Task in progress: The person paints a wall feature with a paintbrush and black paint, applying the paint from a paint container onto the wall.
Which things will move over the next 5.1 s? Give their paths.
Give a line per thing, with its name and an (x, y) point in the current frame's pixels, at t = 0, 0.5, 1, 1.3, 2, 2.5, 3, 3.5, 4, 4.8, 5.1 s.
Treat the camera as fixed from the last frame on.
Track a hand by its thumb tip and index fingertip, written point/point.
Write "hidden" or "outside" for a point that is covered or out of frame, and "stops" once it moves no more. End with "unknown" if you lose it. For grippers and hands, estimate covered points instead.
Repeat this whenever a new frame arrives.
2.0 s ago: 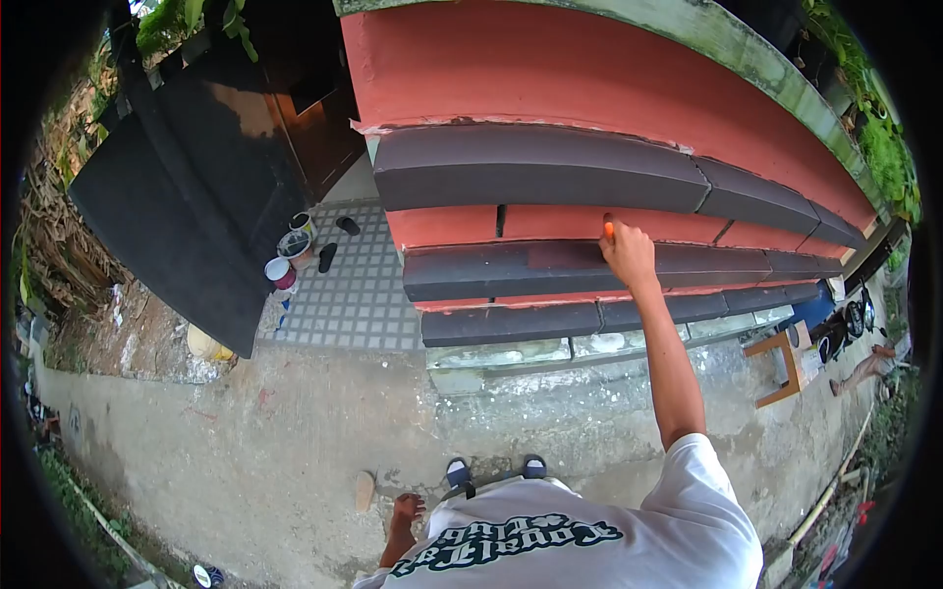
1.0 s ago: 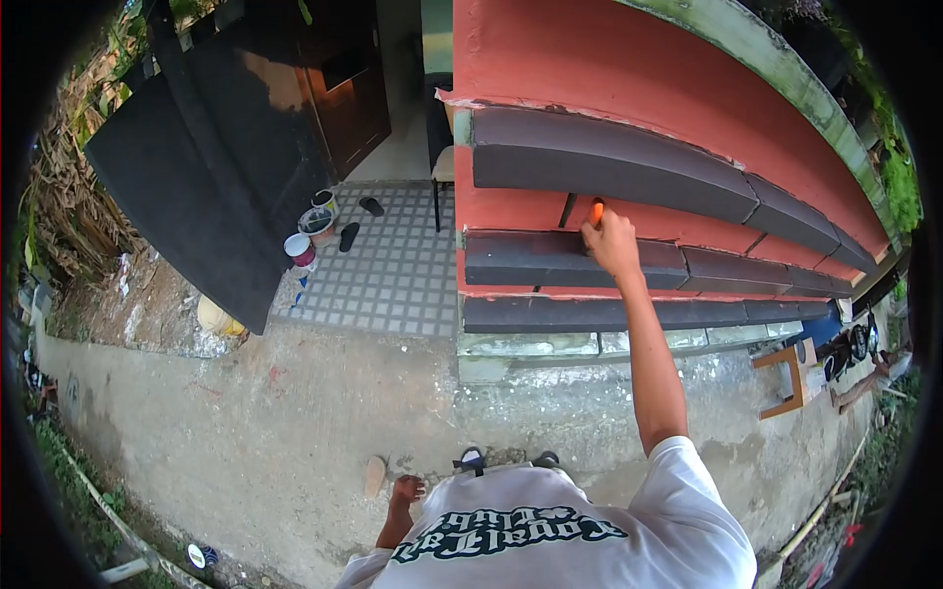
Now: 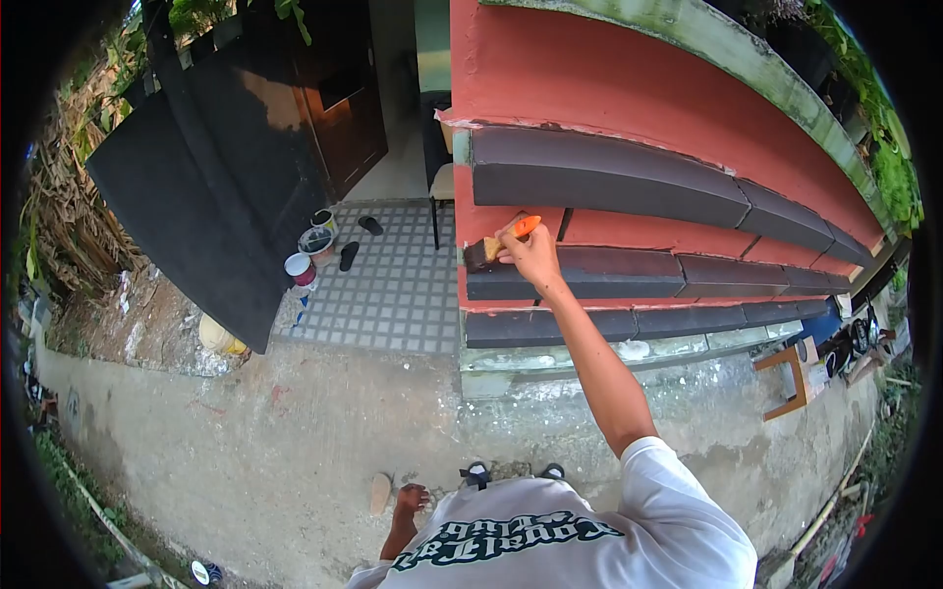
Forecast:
paintbrush with orange handle: (501, 241) (561, 235) (552, 245) (571, 240) (611, 245) (626, 263) (615, 261) (681, 255) (715, 259) (724, 262) (674, 254)
left hand: (421, 485)/(425, 486) (419, 501)/(423, 500) (417, 491)/(423, 491) (419, 500)/(424, 500) (421, 486)/(425, 487) (433, 483)/(436, 483) (457, 480)/(459, 480) (483, 478)/(484, 479) (509, 470)/(510, 470) stops
right hand: (504, 234)/(505, 238) (561, 240)/(568, 237) (548, 240)/(551, 243) (566, 244)/(571, 235) (604, 248)/(611, 241) (623, 258)/(629, 261) (616, 258)/(621, 258) (680, 254)/(686, 252) (711, 257)/(715, 255) (720, 259)/(725, 260) (672, 250)/(674, 251)

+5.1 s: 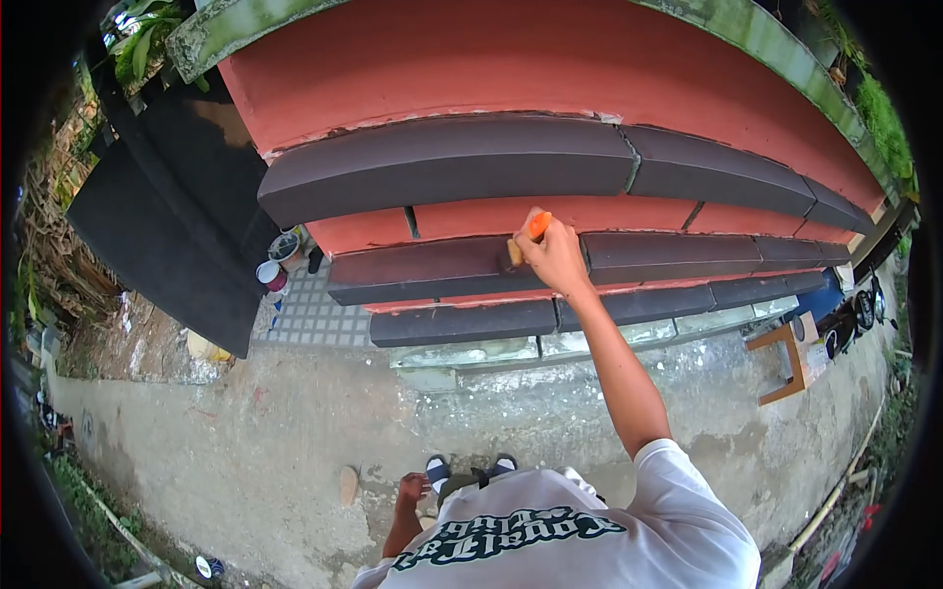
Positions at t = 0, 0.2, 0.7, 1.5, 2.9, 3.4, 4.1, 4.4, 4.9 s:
paintbrush with orange handle: (526, 240) (504, 239) (520, 213) (478, 226) (310, 249) (346, 240) (387, 250) (311, 266) (428, 246)
left hand: (423, 474)/(427, 473) (418, 473)/(421, 473) (400, 480)/(404, 479) (376, 478)/(381, 478) (348, 485)/(353, 485) (342, 482)/(348, 482) (344, 482)/(350, 482) (342, 473)/(348, 473) (349, 481)/(355, 482)
right hand: (520, 235)/(528, 235) (501, 231)/(504, 236) (524, 222)/(529, 211) (479, 233)/(481, 213) (306, 242)/(316, 240) (339, 243)/(348, 236) (380, 244)/(388, 243) (308, 268)/(313, 262) (422, 243)/(429, 238)

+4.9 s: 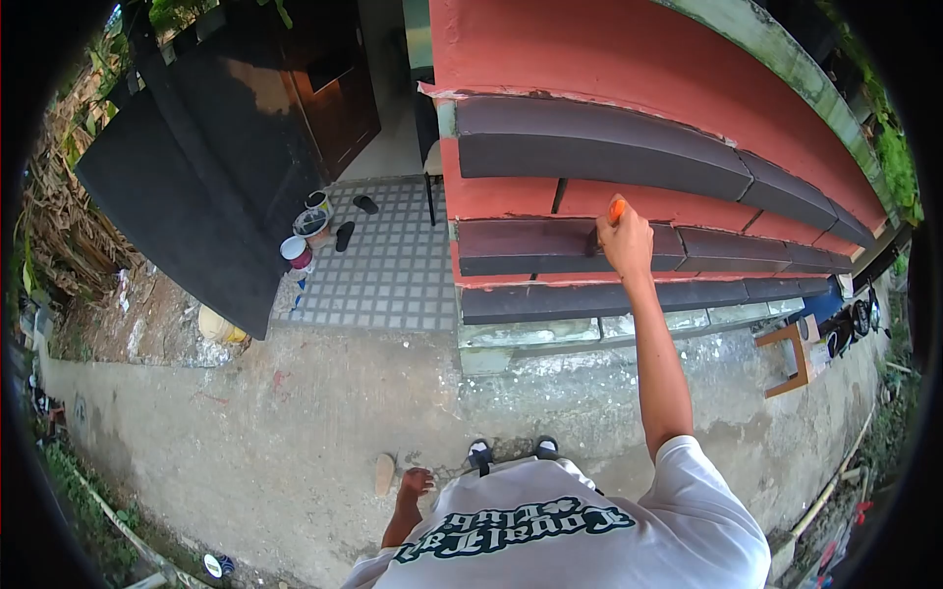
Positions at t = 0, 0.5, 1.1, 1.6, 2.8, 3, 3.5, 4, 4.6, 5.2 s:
paintbrush with orange handle: (610, 221) (500, 231) (668, 211) (602, 227) (698, 216) (702, 209) (635, 213) (693, 208) (568, 199) (627, 211)
left hand: (426, 469)/(430, 469) (440, 475)/(444, 473) (450, 467)/(455, 466) (469, 469)/(472, 465) (506, 463)/(509, 462) (502, 463)/(504, 462) (502, 472)/(506, 471) (487, 473)/(491, 471) (447, 480)/(451, 479) (415, 470)/(420, 469)
right hand: (605, 217)/(611, 213) (499, 223)/(506, 229) (667, 216)/(673, 213) (601, 220)/(604, 225) (700, 211)/(699, 218) (702, 211)/(704, 210) (636, 211)/(638, 215) (691, 211)/(695, 208) (563, 203)/(572, 204) (624, 208)/(630, 207)

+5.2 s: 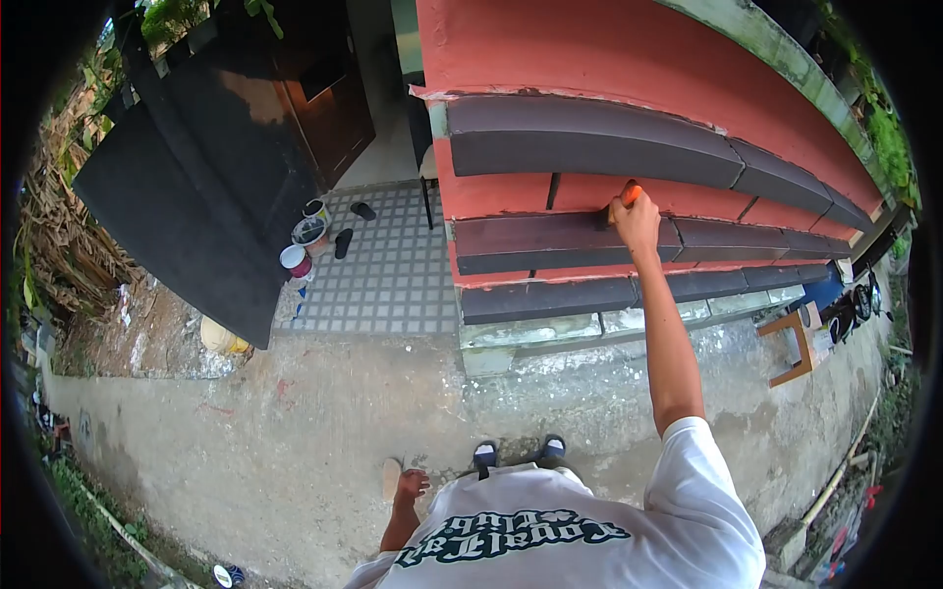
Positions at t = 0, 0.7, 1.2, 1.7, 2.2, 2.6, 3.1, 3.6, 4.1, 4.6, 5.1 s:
paintbrush with orange handle: (620, 203) (511, 211) (470, 210) (535, 207) (534, 204) (590, 209) (691, 201) (652, 217) (683, 215) (688, 223) (635, 205)
left hand: (422, 472)/(426, 471) (414, 474)/(418, 473) (408, 468)/(413, 467) (409, 489)/(414, 488) (421, 472)/(426, 471) (446, 482)/(450, 481) (473, 468)/(478, 467) (497, 466)/(500, 465) (507, 462)/(509, 460) (501, 469)/(503, 468) (476, 461)/(479, 459)
right hand: (618, 200)/(623, 199) (511, 201)/(515, 205) (472, 214)/(476, 204) (536, 200)/(541, 205) (538, 207)/(541, 194) (592, 203)/(595, 209) (688, 202)/(693, 200) (651, 207)/(653, 215) (684, 219)/(685, 210) (689, 214)/(690, 218) (633, 212)/(635, 200)

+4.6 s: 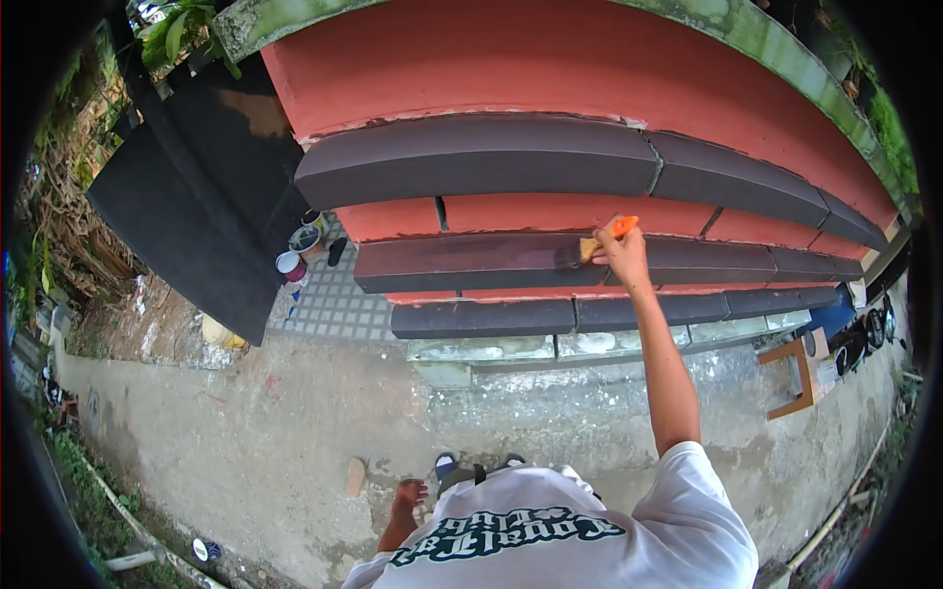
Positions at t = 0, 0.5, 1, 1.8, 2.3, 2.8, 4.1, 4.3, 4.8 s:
paintbrush with orange handle: (598, 241) (510, 224) (538, 231) (410, 228) (517, 214) (341, 233) (373, 248) (473, 239) (358, 230)
left hand: (419, 480)/(424, 480) (394, 468)/(399, 467) (382, 474)/(387, 473) (363, 472)/(369, 473) (354, 465)/(359, 464) (352, 478)/(358, 477) stops
right hand: (599, 230)/(602, 235) (507, 232)/(510, 218) (535, 222)/(539, 227) (407, 220)/(415, 226) (514, 220)/(520, 205) (337, 228)/(349, 226) (373, 239)/(379, 241) (471, 229)/(480, 230) (354, 236)/(361, 229)

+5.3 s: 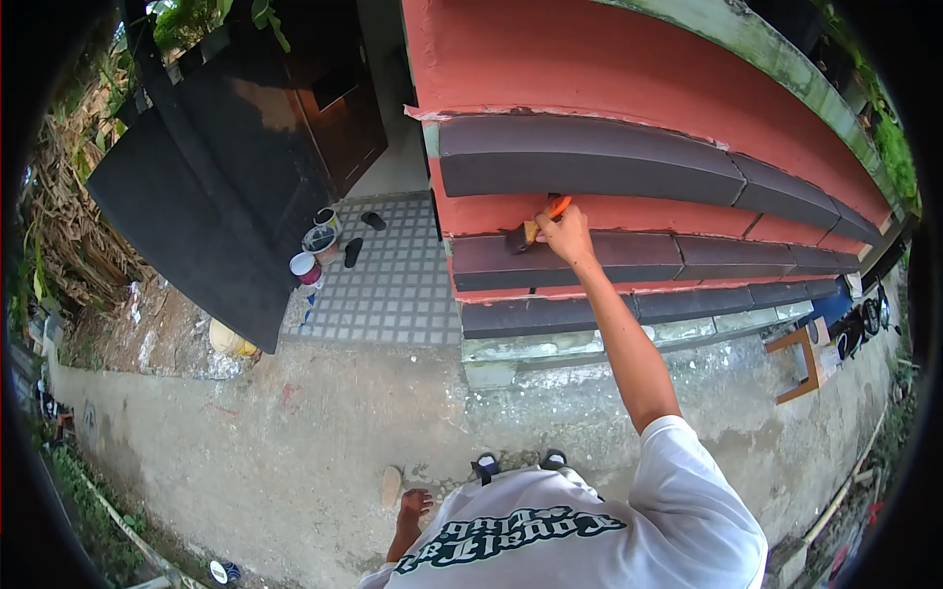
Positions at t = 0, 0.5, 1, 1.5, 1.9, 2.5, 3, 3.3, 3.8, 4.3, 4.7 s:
paintbrush with orange handle: (539, 224) (672, 223) (693, 224) (642, 218) (526, 219) (496, 226) (593, 222) (479, 238) (570, 240) (703, 237) (673, 225)
left hand: (423, 490)/(429, 490) (447, 477)/(451, 476) (461, 484)/(464, 483) (452, 481)/(456, 480) (435, 487)/(439, 485) (420, 486)/(425, 484) (419, 473)/(423, 473) (415, 476)/(420, 475) (422, 482)/(428, 481) (443, 460)/(446, 459) (459, 476)/(463, 474)
right hand: (540, 216)/(545, 220) (673, 216)/(674, 222) (691, 222)/(698, 221) (638, 225)/(645, 224) (522, 222)/(532, 226) (494, 217)/(501, 222) (592, 215)/(602, 221) (478, 226)/(482, 231) (573, 230)/(577, 232) (702, 230)/(708, 233) (677, 217)/(674, 221)

